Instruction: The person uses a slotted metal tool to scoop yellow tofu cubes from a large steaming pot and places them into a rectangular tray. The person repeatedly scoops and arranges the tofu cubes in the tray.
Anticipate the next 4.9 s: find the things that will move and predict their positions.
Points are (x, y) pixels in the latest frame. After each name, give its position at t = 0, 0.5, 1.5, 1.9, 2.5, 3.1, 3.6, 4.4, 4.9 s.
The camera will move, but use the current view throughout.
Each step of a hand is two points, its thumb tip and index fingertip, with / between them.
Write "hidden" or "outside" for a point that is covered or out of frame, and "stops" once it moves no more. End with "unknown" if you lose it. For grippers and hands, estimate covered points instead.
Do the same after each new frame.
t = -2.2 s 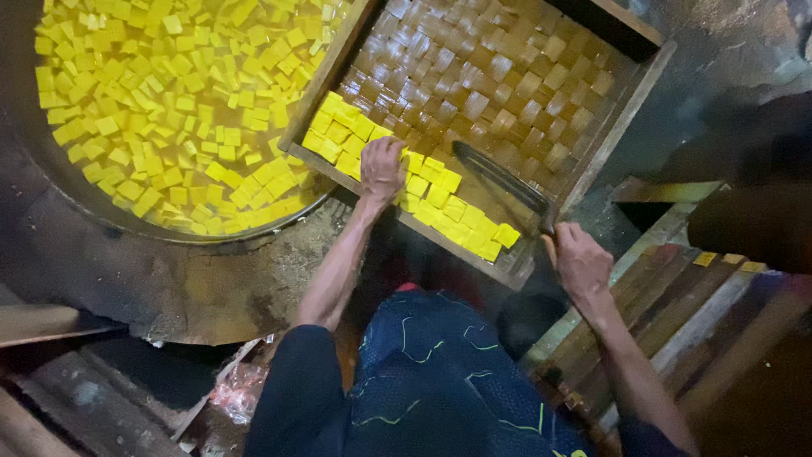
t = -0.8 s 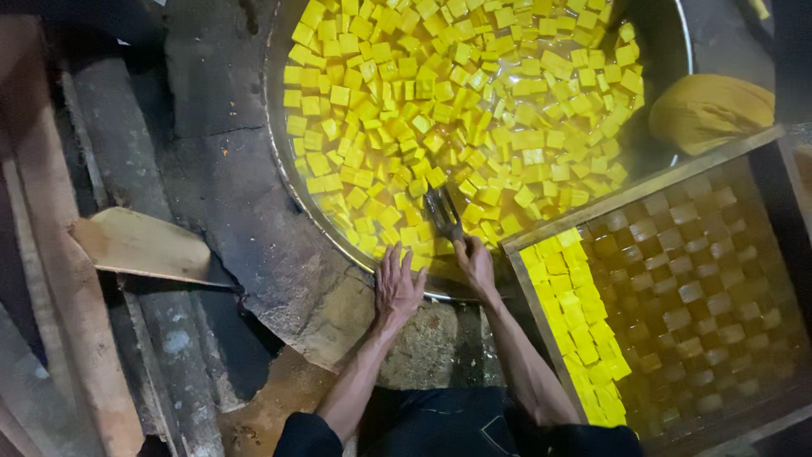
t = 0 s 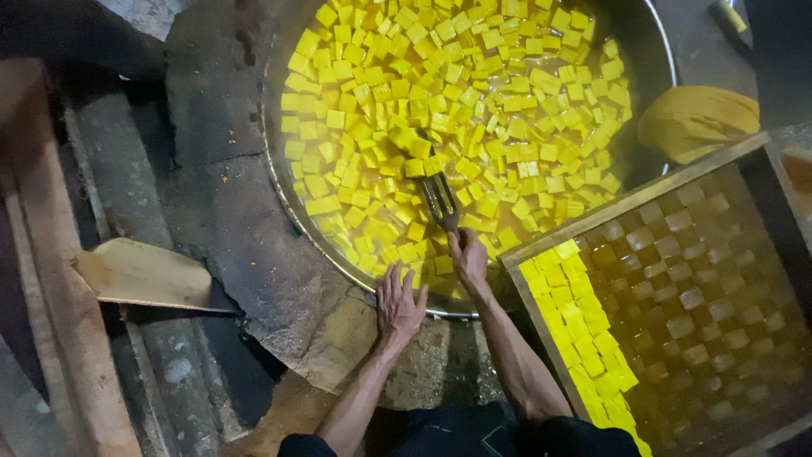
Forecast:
slotted metal spatula: (438, 197) (449, 234) (430, 207) (445, 221) (443, 199) (593, 290) outside outside (726, 422)
scoop of yellow tofu cubes: (421, 163) (447, 209) (424, 175) (444, 212) (443, 175) (612, 285) outside (657, 431) (637, 421)
left hand: (426, 289)/(411, 271) (426, 289)/(411, 272) (424, 288)/(411, 271) (424, 288)/(411, 272) (426, 289)/(413, 270) (443, 291)/(433, 273) (588, 365)/(593, 347) (648, 437)/(658, 433) (641, 437)/(653, 435)
right hand: (451, 235)/(458, 232) (460, 269)/(466, 272) (445, 241)/(446, 249) (462, 276)/(467, 271) (451, 225)/(449, 235) (609, 370)/(609, 361) outside outside outside

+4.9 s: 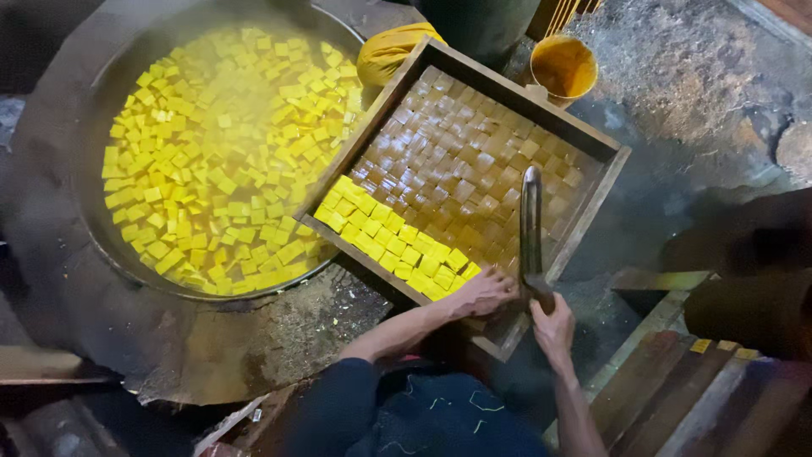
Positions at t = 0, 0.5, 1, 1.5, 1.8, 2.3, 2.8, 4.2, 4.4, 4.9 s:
slotted metal spatula: (532, 239) (473, 248) (373, 211) (285, 241) (288, 224) (280, 224) (245, 201) (258, 220) (253, 213) (224, 199)
scoop of yellow tofu cubes: (480, 282) (467, 301) (467, 301) hidden hidden hidden hidden hidden hidden hidden
scoop of yellow tofu cubes: hidden hidden hidden hidden hidden (253, 199) (229, 182) (242, 206) (236, 199) (201, 180)
left hand: (504, 297)/(513, 290) (378, 258)/(379, 244) (264, 288)/(245, 277) (280, 284)/(260, 274) (280, 283)/(261, 273) (274, 281)/(259, 274) stops
right hand: (534, 300)/(541, 295) (491, 303)/(502, 294) (394, 266)/(401, 262) (311, 267)/(324, 273) (307, 251)/(323, 255) (299, 249)/(314, 246) (256, 220)/(268, 228) (274, 238)/(287, 244) (267, 231)/(282, 235) (257, 233)/(266, 238)

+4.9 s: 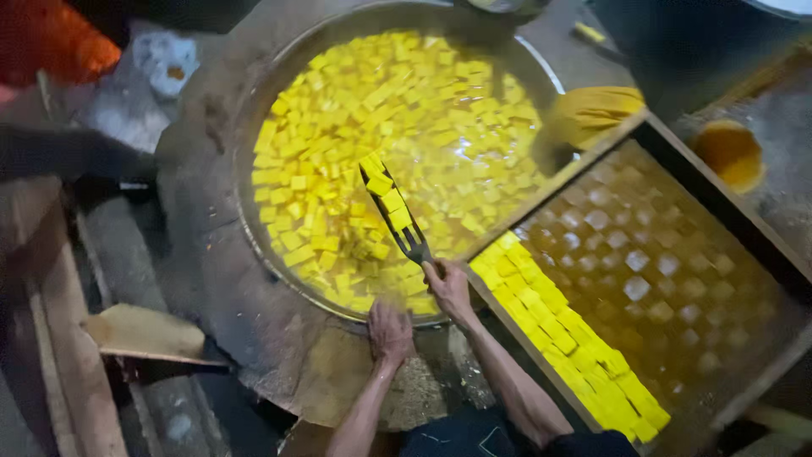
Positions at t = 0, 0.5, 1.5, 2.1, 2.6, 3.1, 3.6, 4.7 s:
slotted metal spatula: (400, 218) (615, 290) (610, 320) (549, 263) (429, 264) (417, 237) (429, 261) (418, 232)
scoop of yellow tofu cubes: (387, 194) (603, 258) (562, 275) (558, 268) stops
scoop of yellow tofu cubes: hidden hidden hidden hidden hidden (401, 207) (416, 237) (405, 210)
left hand: (408, 309)/(395, 290) (474, 279)/(465, 265) (542, 247)/(553, 238) (383, 311)/(375, 293) (397, 315)/(377, 300) stops
right hand: (426, 264)/(427, 269) (644, 352)/(646, 352) (631, 381)/(645, 373) (564, 336)/(560, 326) (445, 297)/(450, 304) (436, 269)/(439, 273) (442, 289)/(447, 289) (433, 265)/(440, 266)

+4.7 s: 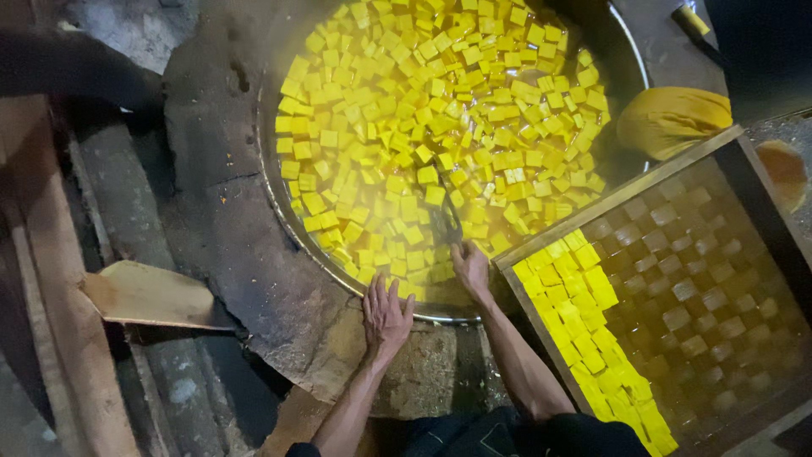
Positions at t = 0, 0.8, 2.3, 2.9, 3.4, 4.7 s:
slotted metal spatula: (443, 209) (434, 215) (441, 211) (542, 253) (671, 370) (477, 274)
scoop of yellow tofu cubes: (431, 184) (424, 187) (436, 178) (518, 218) (617, 327) (622, 347)
left hand: (413, 299)/(394, 281) (411, 298)/(393, 281) (411, 299)/(395, 284) (409, 297)/(401, 282) (574, 311)/(577, 294) (413, 302)/(396, 285)
right hand: (454, 247)/(460, 248) (442, 245)/(444, 249) (443, 241)/(444, 248) (567, 329)/(568, 318) (700, 431)/(715, 427) (507, 330)/(502, 339)

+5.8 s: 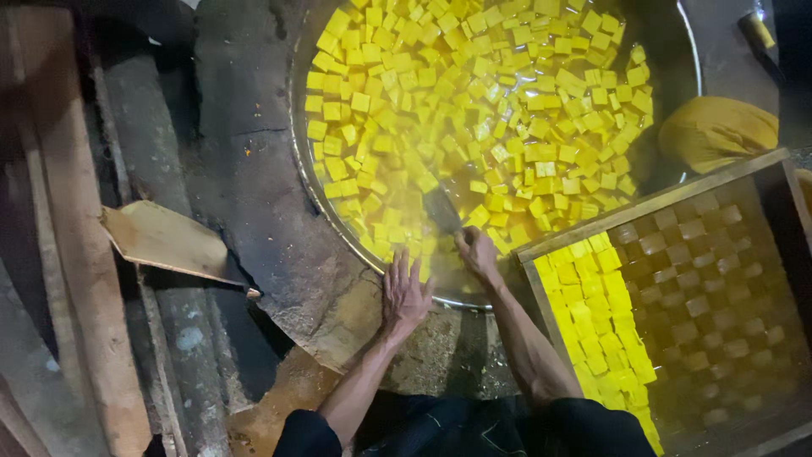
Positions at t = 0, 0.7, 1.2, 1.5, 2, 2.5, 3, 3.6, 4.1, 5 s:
slotted metal spatula: (439, 203) (464, 245) (454, 229) (451, 212) (583, 314) outside outside outside (481, 267) (474, 230)
scoop of yellow tofu cubes: (422, 175) (458, 228) (449, 206) (452, 187) (600, 308) outside outside outside outside hidden
left hand: (432, 281)/(416, 255) (432, 285)/(416, 261) (430, 285)/(415, 265) (429, 284)/(414, 264) (450, 295)/(442, 282) (636, 401)/(648, 386) (663, 423)/(678, 413) outside/(652, 444) (446, 291)/(430, 269) (456, 302)/(438, 279)
right hand: (456, 236)/(459, 238) (482, 286)/(489, 293) (468, 272)/(473, 271) (461, 257)/(461, 251) (604, 394)/(604, 386) outside outside outside (498, 314)/(495, 318) (481, 257)/(488, 258)

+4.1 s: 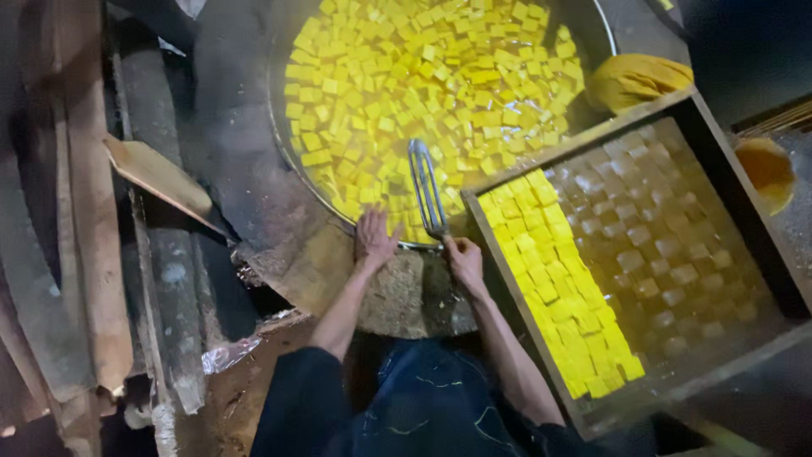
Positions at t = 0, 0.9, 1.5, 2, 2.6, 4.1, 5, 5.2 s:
slotted metal spatula: (429, 197) (429, 179) (416, 180) (413, 176) (421, 155) (594, 228) (617, 209) (524, 181)
scoop of yellow tofu cubes: hidden hidden (398, 132) (399, 130) (408, 107) (579, 174) (568, 169) (568, 169)
left hand: (402, 225)/(386, 206) (408, 228)/(392, 211) (408, 229)/(393, 213) (407, 229)/(392, 211) (405, 230)/(390, 211) (514, 185)/(517, 167) (517, 235)/(520, 214) (415, 211)/(403, 198)
right hand: (447, 237)/(447, 247) (435, 200)/(443, 204) (428, 216)/(433, 225) (423, 207)/(423, 217) (425, 180)/(436, 184) (608, 293)/(619, 277) (604, 283)/(613, 269) (537, 253)/(528, 254)

